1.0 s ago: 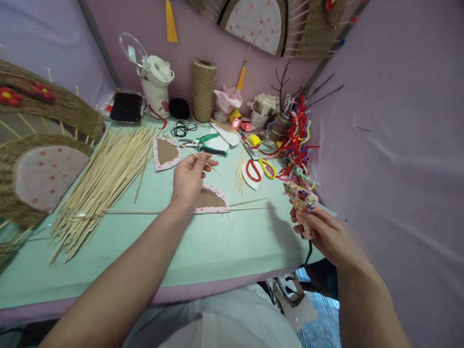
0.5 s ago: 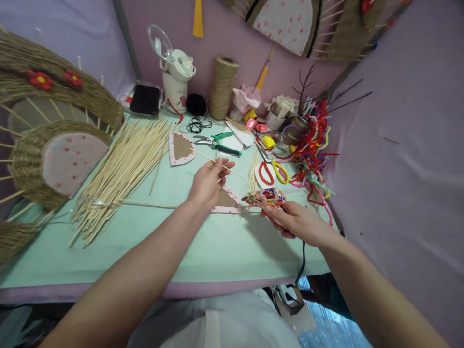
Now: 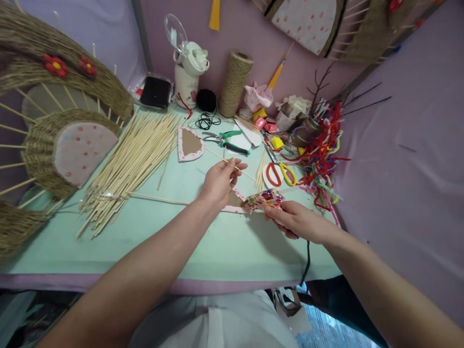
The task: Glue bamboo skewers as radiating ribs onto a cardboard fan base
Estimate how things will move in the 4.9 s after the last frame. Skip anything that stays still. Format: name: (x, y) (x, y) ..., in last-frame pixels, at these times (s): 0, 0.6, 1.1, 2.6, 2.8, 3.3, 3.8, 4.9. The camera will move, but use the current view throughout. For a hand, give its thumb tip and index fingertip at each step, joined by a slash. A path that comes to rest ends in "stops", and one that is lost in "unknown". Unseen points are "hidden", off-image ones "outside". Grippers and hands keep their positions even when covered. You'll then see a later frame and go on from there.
floral-patterned hot glue gun: (267, 201) (267, 201) (268, 201) (308, 236) stops
thin bamboo skewer: (230, 163) (229, 163) (229, 163) (258, 172) (254, 174) (252, 176) (251, 178) (257, 183)
left hand: (237, 158)/(239, 163) (236, 158)/(240, 163) (238, 156)/(239, 163) (262, 177)/(258, 180) (258, 178)/(255, 181) (256, 182)/(253, 184) (254, 180)/(250, 187) (255, 184)/(254, 189)
right hand: (263, 206)/(270, 223) (262, 206)/(270, 224) (263, 205)/(273, 223) (277, 204)/(272, 204) (270, 204)/(267, 207) (268, 200)/(266, 203) (265, 200)/(263, 203) (264, 180)/(257, 183)

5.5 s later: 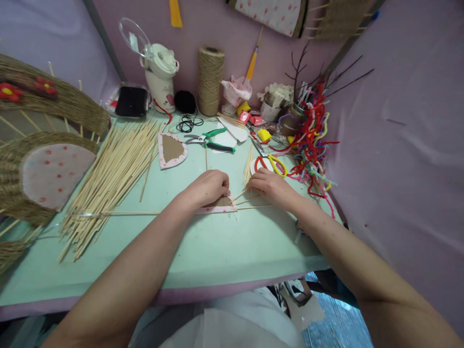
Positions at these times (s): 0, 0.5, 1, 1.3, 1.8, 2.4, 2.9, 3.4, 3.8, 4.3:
left hand: (228, 190)/(226, 194) (229, 192)/(226, 195) (233, 194)/(225, 196) (232, 195)/(225, 197) (233, 197)/(225, 197) (237, 193)/(227, 195) (239, 192)/(235, 200) (236, 195)/(233, 204) stops
right hand: (250, 185)/(247, 191) (252, 185)/(247, 192) (249, 186)/(248, 193) (249, 186)/(248, 193) (247, 186)/(250, 193) (248, 187)/(251, 193) (247, 188)/(248, 192) (284, 171)/(276, 168) (276, 178)/(269, 174) (278, 178)/(267, 180)

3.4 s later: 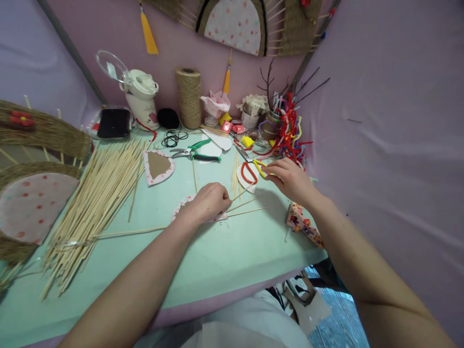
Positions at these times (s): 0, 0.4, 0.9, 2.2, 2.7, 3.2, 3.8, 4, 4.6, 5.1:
floral-patterned hot glue gun: (299, 221) (299, 221) (299, 221) (299, 221) (299, 221) (302, 220) (300, 221) (299, 219) (281, 199) (232, 200)
thin bamboo skewer: hidden hidden hidden hidden hidden hidden (234, 150) (220, 166) (193, 192) (191, 191)
left hand: (225, 203)/(223, 213) (226, 203)/(223, 210) (225, 203)/(223, 211) (223, 194)/(221, 202) (229, 169)/(229, 168) (245, 166)/(241, 161) (235, 152)/(233, 159) (224, 160)/(221, 166) (186, 166)/(185, 174) (186, 170)/(185, 177)
right hand: (267, 175)/(260, 172) (262, 182)/(255, 179) (264, 181)/(254, 185) (264, 191)/(263, 191) (297, 220)/(294, 221) (317, 233)/(312, 234) (303, 232)/(306, 222) (300, 227)/(301, 213) (283, 212)/(284, 223) (233, 203)/(248, 217)

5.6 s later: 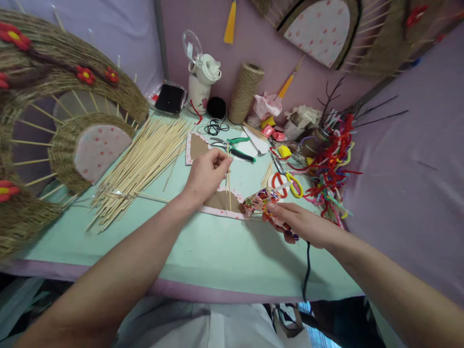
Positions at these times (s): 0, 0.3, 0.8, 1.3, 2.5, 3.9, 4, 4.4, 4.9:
floral-patterned hot glue gun: (264, 202) (263, 202) (265, 202) (264, 202) (317, 220) (332, 251) stops
thin bamboo skewer: (229, 178) (229, 178) (228, 178) (228, 178) (230, 178) (259, 194) stops
left hand: (232, 159)/(228, 165) (232, 159)/(228, 165) (232, 159)/(227, 164) (231, 159)/(227, 165) (234, 160)/(229, 165) (275, 183)/(270, 184) stops
right hand: (264, 203)/(274, 224) (263, 203)/(273, 224) (263, 203)/(272, 223) (264, 202)/(269, 222) (314, 228)/(319, 232) (285, 204)/(281, 197) stops

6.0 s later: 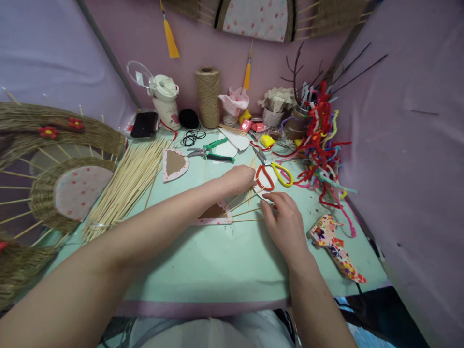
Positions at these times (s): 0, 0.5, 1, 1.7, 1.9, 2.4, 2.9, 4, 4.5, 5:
floral-patterned hot glue gun: (330, 241) (330, 241) (330, 241) (330, 241) (330, 241) (330, 241) (330, 241) (329, 237) (355, 231) (268, 195)
thin bamboo skewer: hidden hidden hidden hidden hidden hidden hidden (195, 179) (197, 186) (188, 171)
left hand: (254, 182)/(250, 183) (254, 182)/(248, 182) (254, 181)/(248, 182) (248, 175)/(242, 176) (241, 169)/(241, 169) (250, 167)/(248, 160) (240, 163)/(236, 164) (198, 174)/(193, 169) (196, 174)/(190, 173) (194, 176)/(189, 173)
right hand: (264, 202)/(261, 197) (290, 196)/(285, 193) (290, 197)/(283, 194) (288, 197)/(281, 196) (286, 196)/(280, 195) (285, 198)/(279, 197) (290, 199)/(283, 199) (322, 246)/(335, 236) (344, 247)/(340, 245) (259, 209)/(270, 221)

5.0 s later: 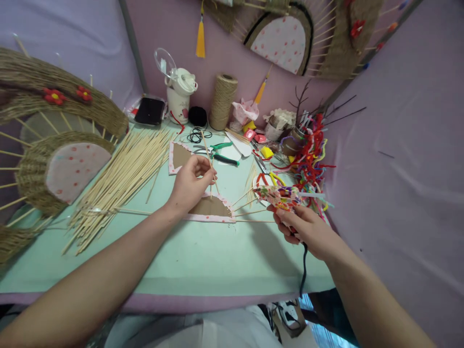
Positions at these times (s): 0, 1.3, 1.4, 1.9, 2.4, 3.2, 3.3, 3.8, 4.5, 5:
floral-patterned hot glue gun: (281, 198) (239, 198) (239, 198) (239, 197) (239, 196) (307, 226) (315, 236) (322, 238) stops
thin bamboo skewer: (210, 166) (213, 166) (213, 166) (213, 165) (213, 166) (226, 169) (234, 175) (235, 191) stops
left hand: (215, 172)/(210, 168) (216, 176)/(212, 170) (216, 176)/(212, 170) (215, 175)/(212, 170) (215, 176)/(213, 170) (225, 176)/(226, 170) (231, 178)/(235, 173) (237, 187)/(241, 186) (237, 190)/(241, 189) (236, 191)/(240, 191)
right hand: (274, 209)/(279, 221) (233, 201)/(253, 215) (233, 201)/(254, 215) (234, 200)/(254, 214) (234, 199)/(253, 214) (308, 236)/(309, 234) (313, 244)/(316, 240) (298, 244)/(308, 225) (253, 243)/(252, 229) (252, 242)/(252, 229)

